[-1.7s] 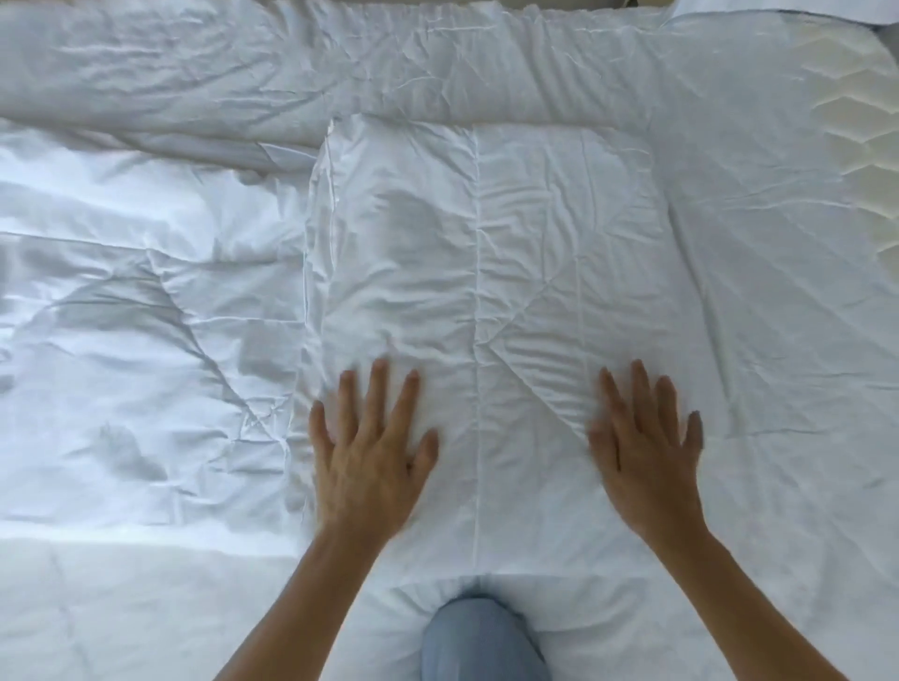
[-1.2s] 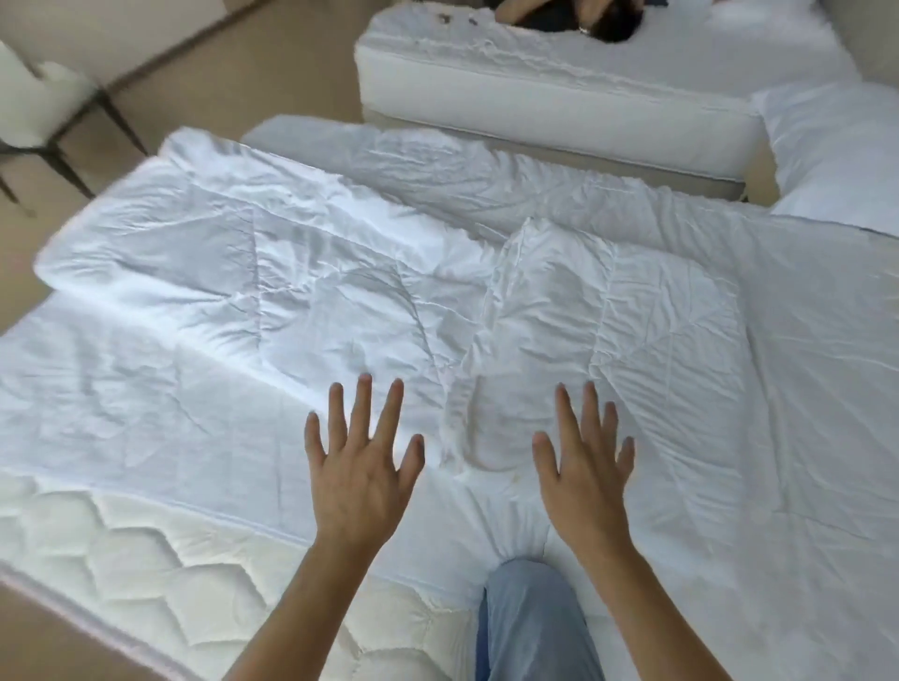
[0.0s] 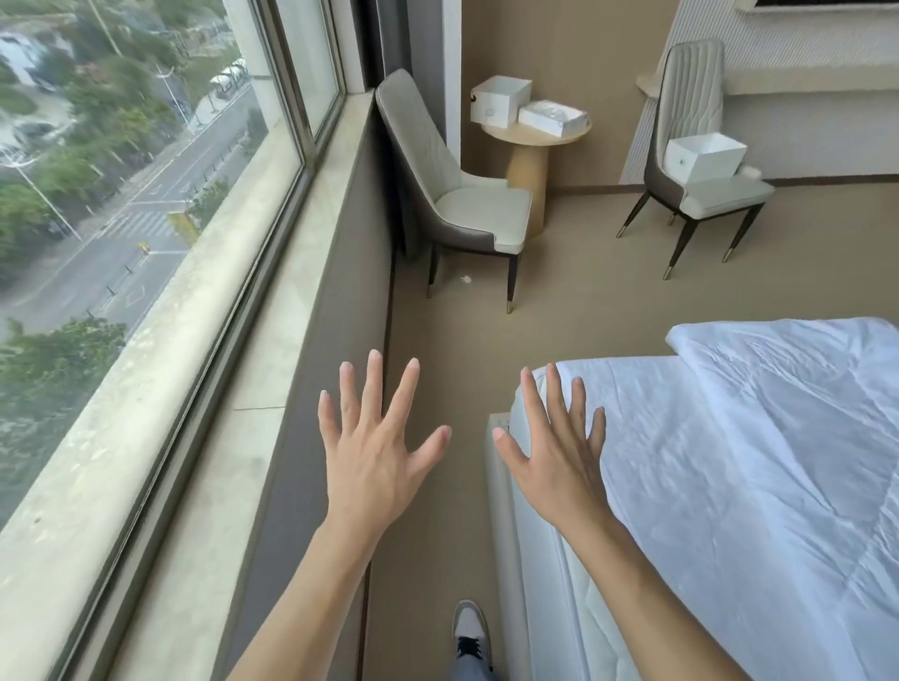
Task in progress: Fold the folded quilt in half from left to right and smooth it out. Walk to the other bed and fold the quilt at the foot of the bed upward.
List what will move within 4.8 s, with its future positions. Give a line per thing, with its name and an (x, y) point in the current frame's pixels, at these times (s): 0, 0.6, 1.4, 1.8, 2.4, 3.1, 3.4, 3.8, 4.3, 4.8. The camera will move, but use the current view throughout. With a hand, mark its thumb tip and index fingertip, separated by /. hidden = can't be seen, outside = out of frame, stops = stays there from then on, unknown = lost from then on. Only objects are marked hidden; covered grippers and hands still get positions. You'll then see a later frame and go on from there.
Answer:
white quilt: (822, 477) (822, 477) (822, 477) (822, 477) (822, 477) (822, 477) (822, 477) (822, 477) (822, 477) (841, 570)
left hand: (442, 427)/(407, 365) (429, 226)/(410, 194) (558, 130)/(559, 111) (641, 120)/(651, 102) (813, 129)/(841, 118) outside outside outside outside outside
right hand: (504, 429)/(530, 371) (470, 229)/(493, 206) (574, 140)/(602, 136) (656, 129)/(685, 133) (816, 146)/(850, 157) outside outside outside outside outside/(889, 378)

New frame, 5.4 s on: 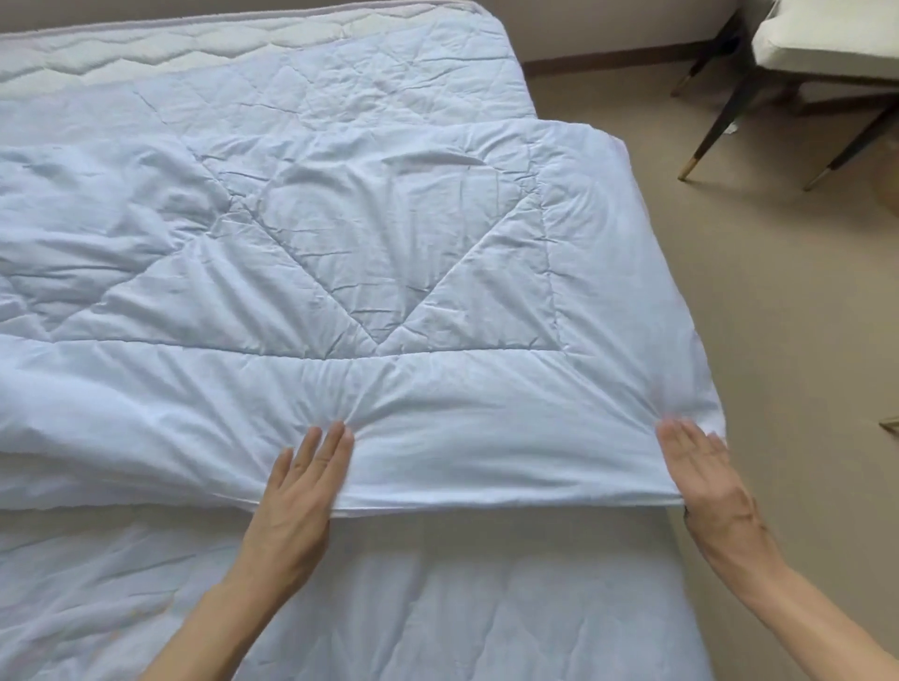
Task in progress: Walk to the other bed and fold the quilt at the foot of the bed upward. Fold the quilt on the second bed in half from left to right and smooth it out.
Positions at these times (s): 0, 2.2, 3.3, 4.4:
white quilt: (323, 316) outside (145, 343) (180, 307)
left hand: (295, 518)/(344, 435) outside outside outside
right hand: (731, 497)/(672, 422) outside (256, 271)/(274, 233) (272, 179)/(300, 151)

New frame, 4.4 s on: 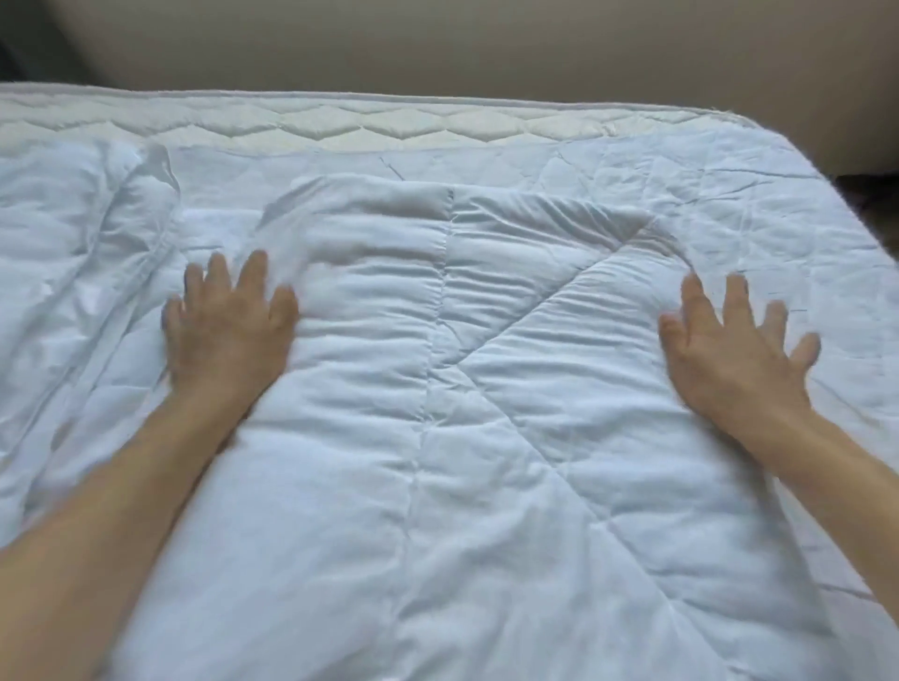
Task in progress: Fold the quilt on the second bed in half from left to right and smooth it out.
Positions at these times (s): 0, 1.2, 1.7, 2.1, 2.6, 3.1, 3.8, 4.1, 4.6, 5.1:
white quilt: (379, 421) (322, 442) (195, 401) (83, 365) (32, 382) stops
left hand: (286, 285)/(257, 261) outside/(806, 631) unknown

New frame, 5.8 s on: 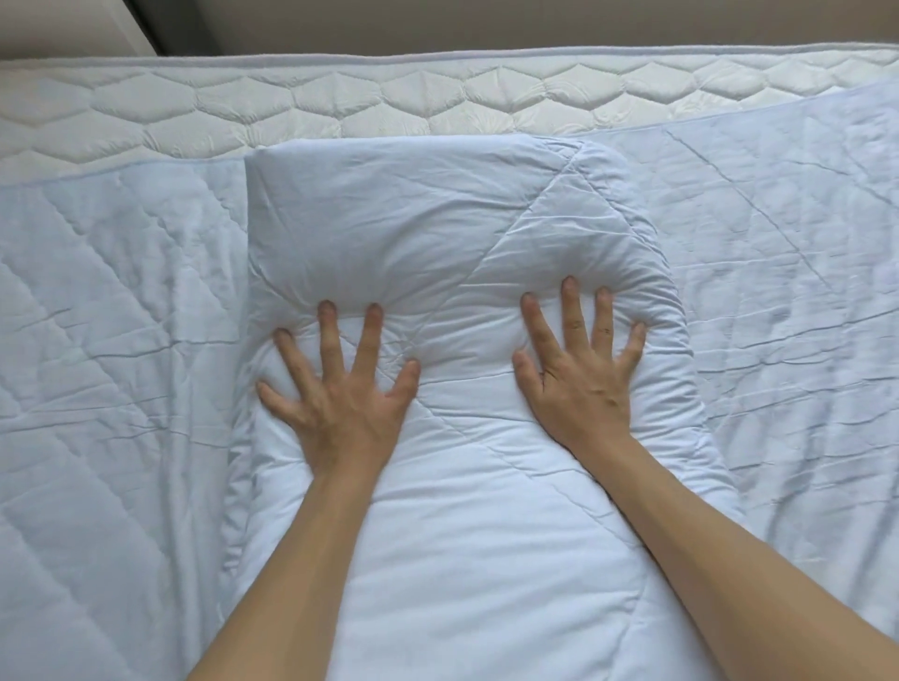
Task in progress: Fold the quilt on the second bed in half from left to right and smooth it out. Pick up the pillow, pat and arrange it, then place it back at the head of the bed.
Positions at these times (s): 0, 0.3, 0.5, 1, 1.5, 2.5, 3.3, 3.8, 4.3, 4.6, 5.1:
white quilt: (464, 421) (464, 421) (477, 416) (482, 448) (231, 460) outside outside stops
left hand: (410, 364)/(371, 315) (400, 364)/(355, 309) (350, 374)/(250, 336) (309, 406)/(293, 418) outside outside unknown
right hand: (522, 353)/(530, 301) (547, 351)/(554, 296) (612, 353)/(668, 292) (657, 377)/(646, 382) (403, 401)/(429, 401) outside unknown

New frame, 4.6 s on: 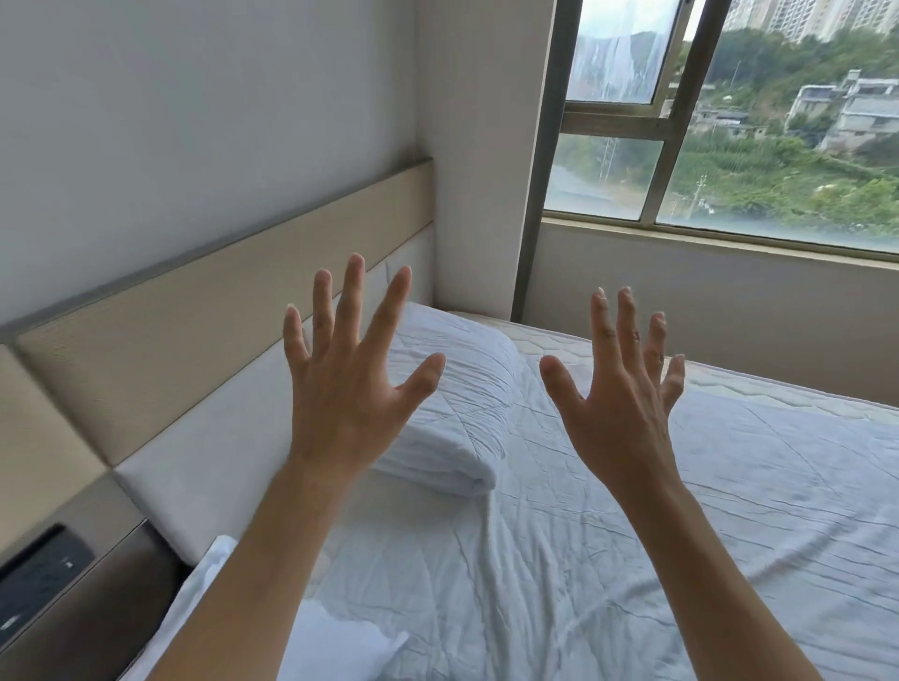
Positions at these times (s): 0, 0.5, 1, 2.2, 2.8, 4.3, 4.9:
white pillow: (302, 646) (302, 646) outside outside (383, 438) (427, 367) (432, 367)
left hand: (439, 352)/(399, 270) (7, 634)/outside outside (144, 621)/(123, 660) (336, 370)/(333, 384) (400, 300)/(399, 326) (409, 311)/(406, 307)
right hand: (547, 355)/(598, 292) (214, 586)/(262, 529) outside (349, 674)/(353, 673) (476, 403)/(475, 409) (490, 332)/(490, 354) (486, 335)/(491, 338)

